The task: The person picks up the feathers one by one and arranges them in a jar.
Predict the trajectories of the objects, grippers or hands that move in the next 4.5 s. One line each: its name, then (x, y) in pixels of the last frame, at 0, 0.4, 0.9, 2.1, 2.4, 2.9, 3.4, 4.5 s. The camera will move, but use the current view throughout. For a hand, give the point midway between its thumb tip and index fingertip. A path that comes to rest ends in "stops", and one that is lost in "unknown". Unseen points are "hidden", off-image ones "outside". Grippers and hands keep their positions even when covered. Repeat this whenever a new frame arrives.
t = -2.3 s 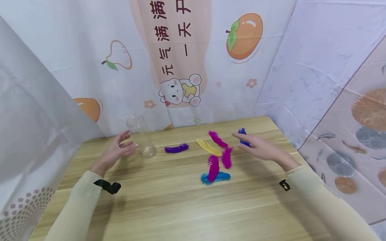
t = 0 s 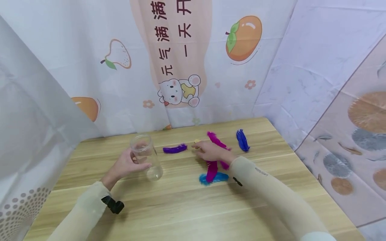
purple feather: (175, 149) (175, 149) (175, 151) (171, 159) (171, 158) (176, 159) stops
right hand: (192, 151) (180, 152) (176, 154) (173, 162) (174, 163) (171, 153) (170, 153) (172, 149)

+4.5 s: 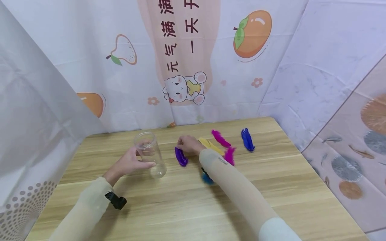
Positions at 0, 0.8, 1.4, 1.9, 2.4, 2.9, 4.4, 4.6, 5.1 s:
purple feather: (180, 157) (181, 153) (178, 151) (183, 151) (189, 154) (193, 155) (179, 145) (174, 145) (161, 137)
right hand: (176, 147) (176, 141) (177, 140) (179, 140) (180, 145) (182, 147) (167, 133) (162, 131) (151, 123)

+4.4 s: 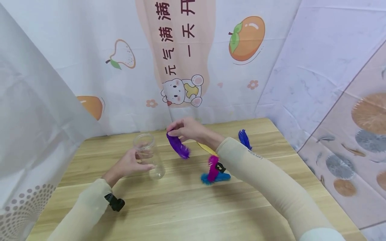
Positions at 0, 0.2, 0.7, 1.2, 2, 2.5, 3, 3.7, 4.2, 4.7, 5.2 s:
purple feather: (177, 145) (172, 145) (159, 137) (151, 127) (141, 128) (139, 131) (139, 134) (142, 143) (143, 143) (152, 166) (152, 166)
left hand: (149, 155) (149, 155) (149, 156) (150, 155) (149, 156) (149, 157) (148, 156) (149, 158) (149, 159) (150, 164) (151, 161)
right hand: (165, 134) (160, 132) (149, 124) (145, 110) (130, 114) (127, 116) (128, 123) (131, 131) (132, 132) (132, 133) (134, 130)

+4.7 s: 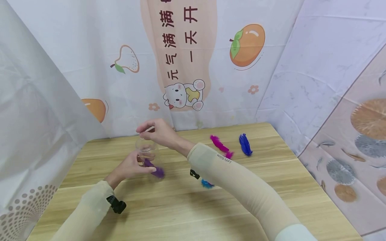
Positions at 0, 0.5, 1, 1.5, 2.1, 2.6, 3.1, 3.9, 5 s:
fluffy magenta feather: hidden hidden (228, 164) (228, 164) (228, 164) (228, 161) (228, 161) (226, 161) (221, 156)
right hand: (135, 135) (137, 132) (168, 125) (196, 137) (221, 153) (226, 159) (229, 160) (228, 161) (223, 156)

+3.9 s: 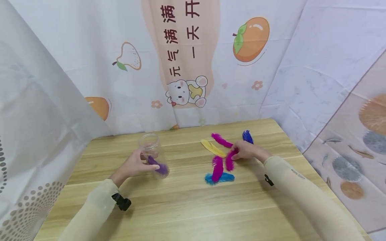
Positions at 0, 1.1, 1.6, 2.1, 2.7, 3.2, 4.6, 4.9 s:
fluffy magenta feather: (230, 159) (224, 154) (217, 150) (208, 145) (198, 142) (190, 140) (174, 138) (172, 138)
right hand: (232, 158) (227, 154) (221, 150) (210, 146) (198, 142) (190, 140) (169, 134) (164, 134)

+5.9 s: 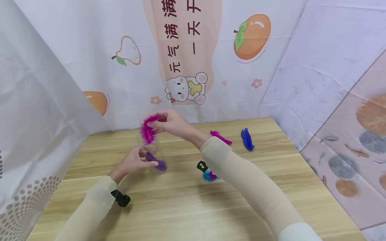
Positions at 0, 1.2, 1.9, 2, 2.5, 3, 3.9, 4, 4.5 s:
fluffy magenta feather: (148, 130) (146, 133) (148, 137) (150, 146) (157, 162) stops
right hand: (144, 123) (139, 131) (140, 132) (140, 132) (139, 131) (145, 124) (207, 133) (213, 137) (221, 154)

